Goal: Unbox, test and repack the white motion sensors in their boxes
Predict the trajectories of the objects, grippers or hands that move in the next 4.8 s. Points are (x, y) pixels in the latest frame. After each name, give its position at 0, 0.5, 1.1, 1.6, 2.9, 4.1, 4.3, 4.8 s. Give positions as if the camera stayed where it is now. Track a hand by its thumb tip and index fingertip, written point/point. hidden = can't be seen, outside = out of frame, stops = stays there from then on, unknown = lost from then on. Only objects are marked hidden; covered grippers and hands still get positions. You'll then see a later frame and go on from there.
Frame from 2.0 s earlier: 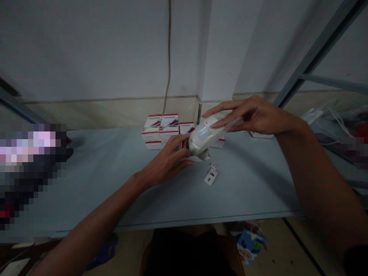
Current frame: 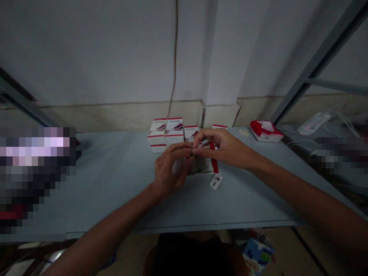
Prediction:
red and white sensor box: (193, 162) (192, 164) (191, 168) (190, 164) (193, 169) (192, 160) (188, 156) (186, 160)
left hand: (191, 160)/(192, 153) (195, 159)/(192, 158) (192, 156)/(190, 157) (186, 151)/(184, 153) (188, 155)/(188, 158) (199, 164)/(197, 166) (192, 154)/(187, 161) (191, 155)/(192, 149)
right hand: (191, 154)/(195, 151) (185, 156)/(194, 155) (184, 155)/(192, 154) (184, 151)/(193, 152) (185, 155)/(192, 156) (197, 138)/(196, 129) (197, 133)/(197, 128) (213, 165)/(220, 171)

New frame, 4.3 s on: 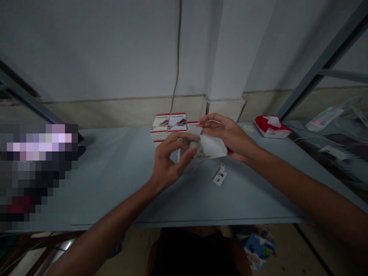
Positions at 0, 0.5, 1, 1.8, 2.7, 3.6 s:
red and white sensor box: (191, 151) (190, 155) (188, 157) (191, 156) (200, 159) (197, 151)
white mounting bracket plate: (220, 177) (220, 177) (221, 186) (207, 156) (208, 159) (203, 148)
small white bracket joint: (222, 166) (222, 166) (222, 166) (222, 166) (222, 166) (228, 127)
left hand: (196, 150)/(191, 157) (195, 150)/(196, 144) (187, 143)/(187, 140) (213, 174)/(196, 127) (211, 171)/(210, 151) (209, 166)/(202, 136)
right hand: (201, 128)/(201, 122) (217, 161)/(224, 167) (220, 179)/(218, 186) (208, 151)/(202, 152) (221, 127)/(220, 133) (228, 135)/(218, 127)

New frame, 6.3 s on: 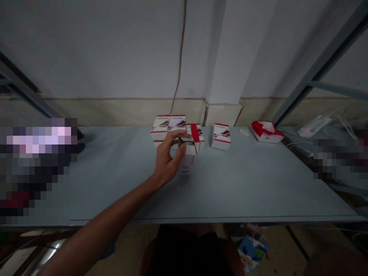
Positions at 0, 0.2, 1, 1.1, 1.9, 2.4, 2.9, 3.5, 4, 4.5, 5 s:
red and white sensor box: (186, 156) (188, 155) (190, 147) (188, 146) (234, 123) (233, 132) (231, 133) (234, 136) stops
red and white sensor box: (197, 133) (197, 133) (197, 133) (197, 133) (197, 133) (197, 133) (197, 133) (193, 136) (206, 150) (201, 151) (204, 145)
left hand: (186, 145)/(186, 133) (193, 149)/(187, 134) (203, 158)/(190, 134) (201, 158)/(192, 135) (182, 142)/(186, 131) (188, 145)/(193, 147) (188, 148)/(194, 149) (192, 153)/(199, 153) (147, 119)/(146, 117) (173, 138)/(163, 124) (167, 132)/(147, 116)

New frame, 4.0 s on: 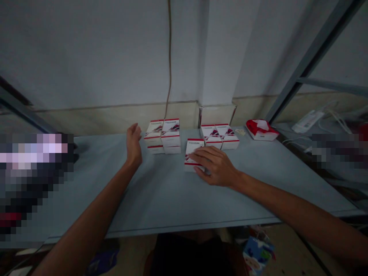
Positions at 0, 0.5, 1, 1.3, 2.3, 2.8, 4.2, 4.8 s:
red and white sensor box: (195, 154) (194, 154) (195, 147) (193, 147) (190, 152) (188, 150) (192, 147) (180, 166)
left hand: (139, 125)/(139, 123) (167, 143)/(157, 128) (160, 136)/(139, 122) (188, 166)/(191, 140) (182, 154)/(195, 141) (181, 153)/(193, 138) (181, 155)/(189, 141) (206, 170)/(202, 136)
right hand: (194, 168)/(188, 156) (192, 173)/(183, 163) (196, 165)/(190, 157) (199, 175)/(201, 166) (216, 155)/(219, 128) (224, 147)/(218, 129) (213, 141)/(212, 143) (231, 132)/(232, 133)

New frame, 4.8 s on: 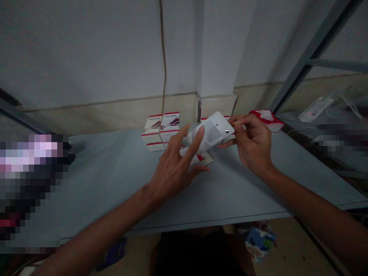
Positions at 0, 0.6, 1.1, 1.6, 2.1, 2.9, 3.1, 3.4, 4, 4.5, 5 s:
red and white sensor box: (194, 161) (194, 161) (194, 161) (194, 161) (194, 161) (185, 159) (185, 159) (187, 156) (190, 151) (198, 155) (196, 159)
white motion sensor: (209, 132) (163, 124) (165, 137) (167, 128) (183, 138) (217, 140) (217, 151) (212, 144) (208, 145) hidden hidden
left hand: (207, 168)/(202, 131) (155, 145)/(149, 124) (143, 120)/(157, 125) (147, 127)/(162, 134) (180, 139)/(177, 133) (194, 167)/(194, 147) (194, 168)/(195, 149) (194, 165)/(194, 145) (197, 165)/(195, 144) (201, 172)/(210, 149) (202, 173)/(208, 154)
right hand: (235, 126)/(235, 127) (282, 95)/(286, 102) (288, 101)/(284, 106) (283, 102)/(282, 107) (218, 137)/(213, 140) (221, 130)/(221, 128) (214, 138)/(215, 138) (217, 133)/(218, 134) (216, 145)/(207, 141) (222, 154)/(211, 133) (217, 156)/(209, 140)

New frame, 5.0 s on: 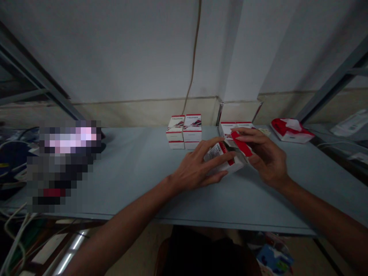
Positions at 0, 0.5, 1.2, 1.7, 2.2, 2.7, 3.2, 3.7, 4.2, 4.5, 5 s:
red and white sensor box: (223, 158) (223, 158) (224, 159) (226, 161) (226, 159) (221, 154) (268, 126) (268, 128) (263, 134) stops
left hand: (225, 173)/(234, 155) (225, 172)/(234, 148) (226, 174)/(239, 154) (226, 174)/(238, 152) (225, 173)/(230, 149) (213, 153)/(208, 133) (204, 146)/(206, 136) (203, 148)/(210, 141) (204, 149)/(210, 141) (182, 135)/(182, 126) (180, 130)/(176, 126)
right hand: (244, 158)/(239, 141) (235, 158)/(229, 145) (234, 160)/(232, 143) (236, 158)/(233, 145) (235, 162)/(228, 147) (218, 181)/(222, 135) (266, 129)/(274, 120) (266, 131)/(274, 125) (247, 140)/(254, 128) (233, 149)/(227, 133) (232, 145)/(228, 135)

